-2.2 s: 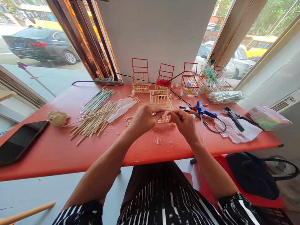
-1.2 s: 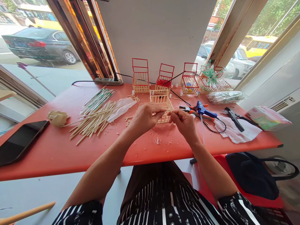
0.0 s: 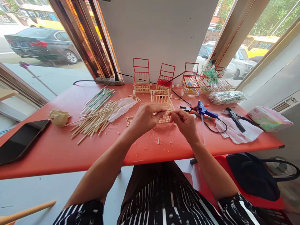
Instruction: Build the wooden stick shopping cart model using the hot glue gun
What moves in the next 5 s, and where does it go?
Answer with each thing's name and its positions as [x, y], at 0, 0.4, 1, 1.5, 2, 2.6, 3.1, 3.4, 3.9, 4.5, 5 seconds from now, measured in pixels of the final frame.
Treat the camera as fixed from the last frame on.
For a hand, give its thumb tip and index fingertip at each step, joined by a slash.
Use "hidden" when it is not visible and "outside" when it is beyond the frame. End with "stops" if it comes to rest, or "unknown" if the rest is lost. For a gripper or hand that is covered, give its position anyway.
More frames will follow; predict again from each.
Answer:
left hand: [164, 112]/[170, 113] [164, 112]/[170, 113] [164, 112]/[171, 110] [164, 112]/[173, 109] [164, 112]/[173, 109] [162, 113]/[173, 109] [163, 113]/[172, 110] [162, 112]/[169, 106] [162, 113]/[170, 111] stops

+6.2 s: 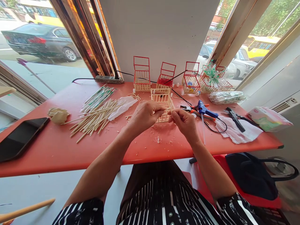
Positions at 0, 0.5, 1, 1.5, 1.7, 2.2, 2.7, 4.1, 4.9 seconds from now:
left hand: [162, 111]/[167, 114] [163, 110]/[168, 111] [164, 111]/[169, 110] [163, 112]/[168, 113] [163, 111]/[167, 114] [164, 108]/[161, 116] [161, 112]/[161, 116] [163, 113]/[164, 115] [168, 115]/[168, 119]

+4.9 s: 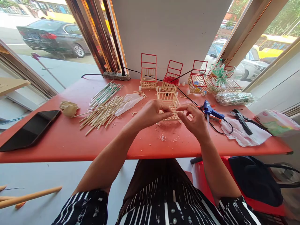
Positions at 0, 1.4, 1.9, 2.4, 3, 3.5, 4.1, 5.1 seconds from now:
small wooden stick piece: [175, 112] [176, 106] [175, 110] [177, 112] [175, 113] stops
left hand: [175, 114]/[174, 118] [171, 102]/[169, 104] [173, 112]/[177, 107] [174, 111]/[179, 114] [174, 112]/[176, 117] [173, 111]/[180, 112] [172, 113]/[179, 114] [173, 112]/[177, 119]
right hand: [178, 111]/[177, 112] [181, 109]/[181, 108] [177, 111]/[175, 115] [175, 112]/[174, 121] [174, 112]/[174, 122] [175, 112]/[175, 121] [174, 113]/[174, 124] [174, 114]/[173, 123]

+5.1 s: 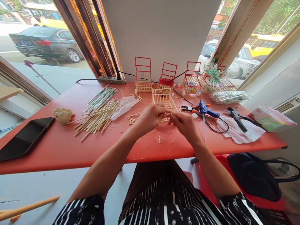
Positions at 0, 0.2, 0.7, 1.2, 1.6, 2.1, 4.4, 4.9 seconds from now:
small wooden stick piece: [169, 114] [169, 114] [169, 114] [169, 114] [165, 110] [164, 108] stops
left hand: [168, 113]/[172, 119] [168, 113]/[171, 120] [168, 113]/[171, 120] [167, 114]/[174, 116] [162, 111]/[167, 108] [160, 109]/[164, 106] stops
right hand: [169, 115]/[168, 124] [169, 115]/[168, 123] [168, 115]/[167, 123] [168, 114]/[167, 123] [185, 106]/[183, 118] [189, 104]/[192, 118] unknown

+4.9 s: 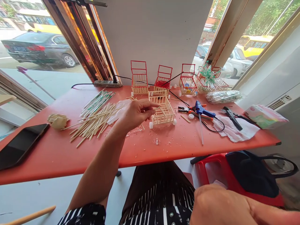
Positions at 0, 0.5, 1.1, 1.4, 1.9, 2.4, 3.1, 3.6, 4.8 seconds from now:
small wooden stick piece: [158, 110] [159, 111] [167, 117] [166, 116] [165, 119] stops
left hand: [157, 112]/[161, 107] [157, 112]/[161, 108] [164, 118]/[170, 116] [165, 115]/[167, 116] [165, 118]/[165, 120] [166, 118]/[168, 115] [166, 119]/[167, 120] stops

